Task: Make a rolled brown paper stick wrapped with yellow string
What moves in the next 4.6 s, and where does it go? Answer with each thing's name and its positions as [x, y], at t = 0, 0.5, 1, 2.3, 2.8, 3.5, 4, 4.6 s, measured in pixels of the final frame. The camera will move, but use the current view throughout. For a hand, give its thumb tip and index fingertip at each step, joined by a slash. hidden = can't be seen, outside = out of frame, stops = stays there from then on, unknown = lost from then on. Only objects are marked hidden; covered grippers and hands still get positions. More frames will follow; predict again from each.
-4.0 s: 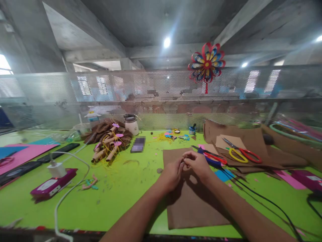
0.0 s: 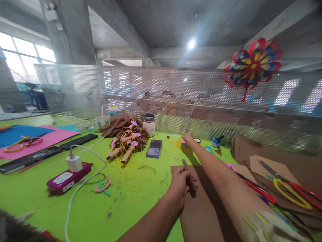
rolled brown paper stick: [189, 177] [189, 177] [187, 174] [198, 179] [203, 177] stops
yellow string: hidden hidden [204, 195] [202, 209] [210, 208] stops
left hand: [189, 175]/[188, 171] [190, 174]/[189, 171] [189, 168]/[188, 168] [203, 176]/[204, 175] [209, 180]/[208, 178] [210, 181]/[210, 177] [211, 179]/[212, 178] [210, 178]/[211, 176]
right hand: [181, 136]/[183, 135] [194, 124]/[194, 125] [204, 184]/[207, 186] [208, 188]/[206, 190] [211, 175]/[209, 178] [209, 174]/[208, 176] [208, 170]/[206, 171] [208, 169]/[210, 169]

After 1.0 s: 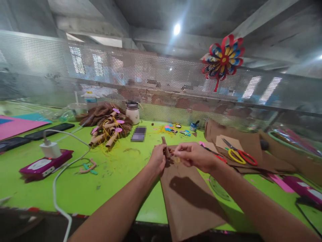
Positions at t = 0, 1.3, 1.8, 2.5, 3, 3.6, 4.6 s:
rolled brown paper stick: [166, 151] [174, 153] [178, 152] [178, 152] [178, 154] [179, 153] [168, 140]
yellow string: [175, 159] [176, 173] [181, 171] [181, 171] [182, 170] [182, 170] [182, 156]
left hand: [168, 146]/[167, 146] [178, 150]/[179, 150] [182, 152]/[182, 151] [182, 153]/[183, 150] [183, 151]/[185, 151] [183, 150]/[184, 150] [168, 138]/[171, 137]
right hand: [176, 151]/[178, 154] [180, 158]/[179, 160] [184, 149]/[183, 152] [182, 148]/[182, 150] [182, 146]/[181, 147] [182, 145]/[183, 145] [181, 140]/[180, 148]

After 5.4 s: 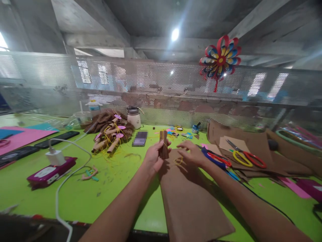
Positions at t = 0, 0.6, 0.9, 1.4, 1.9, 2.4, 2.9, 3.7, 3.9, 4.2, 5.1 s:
rolled brown paper stick: [164, 145] [162, 146] [162, 147] [161, 146] [163, 146] [177, 153] [182, 150] [175, 151] [176, 149] [175, 148] [179, 145]
yellow string: [179, 161] [169, 155] [163, 162] [164, 163] [171, 167] [178, 159] [178, 160] [180, 163] [179, 163] [179, 160] [177, 160]
blue hot glue gun: [215, 158] [215, 158] [215, 158] [215, 158] [215, 158] [215, 158] [215, 158] [207, 154] [205, 155] [215, 143] [205, 149]
left hand: [164, 142]/[167, 140] [162, 142]/[164, 141] [161, 142]/[162, 141] [161, 142]/[164, 142] [166, 143]/[167, 144] [183, 151]/[183, 153] [184, 155]/[184, 156] [177, 153]/[176, 156] [177, 155]/[177, 156] [176, 153]/[177, 154] [181, 151]/[181, 153]
right hand: [180, 150]/[177, 148] [169, 155]/[169, 164] [162, 174]/[162, 178] [165, 181]/[169, 187] [174, 156]/[172, 161] [180, 144]/[180, 146] [186, 139]/[186, 142] [211, 164]/[209, 155] [210, 162]/[209, 154] [210, 148]/[211, 147] [206, 154]/[202, 163]

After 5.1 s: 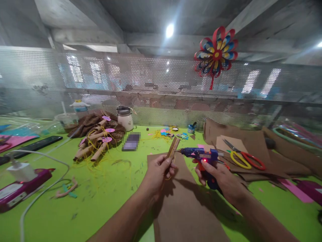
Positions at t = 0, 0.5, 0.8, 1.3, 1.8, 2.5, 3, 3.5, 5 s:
rolled brown paper stick: [172, 152] [174, 153] [175, 154] [176, 158] [175, 155] stops
yellow string: [170, 169] [172, 168] [174, 168] [183, 172] [182, 172] [182, 171] [182, 171] [184, 167] [173, 181]
blue hot glue gun: [201, 157] [205, 153] [207, 151] [207, 151] [207, 151] [207, 151] [208, 151] [207, 152] [205, 153]
left hand: [173, 159]/[174, 160] [176, 160]/[176, 162] [176, 161]/[177, 164] [177, 164]/[178, 166] [175, 163]/[177, 163] stops
right hand: [202, 163]/[198, 172] [205, 159]/[200, 162] [207, 156]/[203, 162] [207, 155]/[205, 162] [207, 156]/[202, 160] [208, 157]/[201, 159] [209, 156]/[205, 162] [208, 157]/[202, 159] [206, 158]/[200, 161]

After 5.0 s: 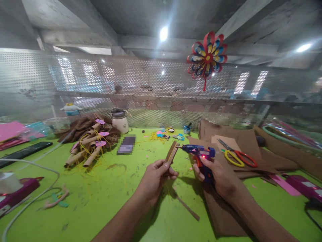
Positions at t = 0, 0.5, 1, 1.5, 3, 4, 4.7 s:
right hand: [201, 158]/[196, 162] [199, 160]/[195, 164] [198, 161]/[195, 167] [198, 162]/[200, 176] [196, 164]/[199, 179] [199, 160]/[199, 171] [200, 155]/[198, 160]

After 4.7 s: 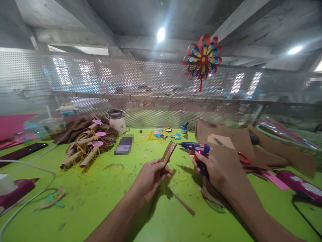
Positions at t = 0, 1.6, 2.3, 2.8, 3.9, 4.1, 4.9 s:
rolled brown paper stick: [168, 155] [169, 157] [176, 164] [178, 164] [177, 175] [177, 174] [178, 171]
yellow string: [165, 186] [166, 188] [168, 190] [169, 192] [169, 199] stops
blue hot glue gun: [197, 149] hidden [215, 160] stops
left hand: [167, 164]/[168, 164] [168, 165]/[171, 164] [171, 173]/[176, 171] [176, 172]/[179, 169] [181, 174]/[179, 181] [182, 178]/[180, 181] [180, 175]/[183, 176]

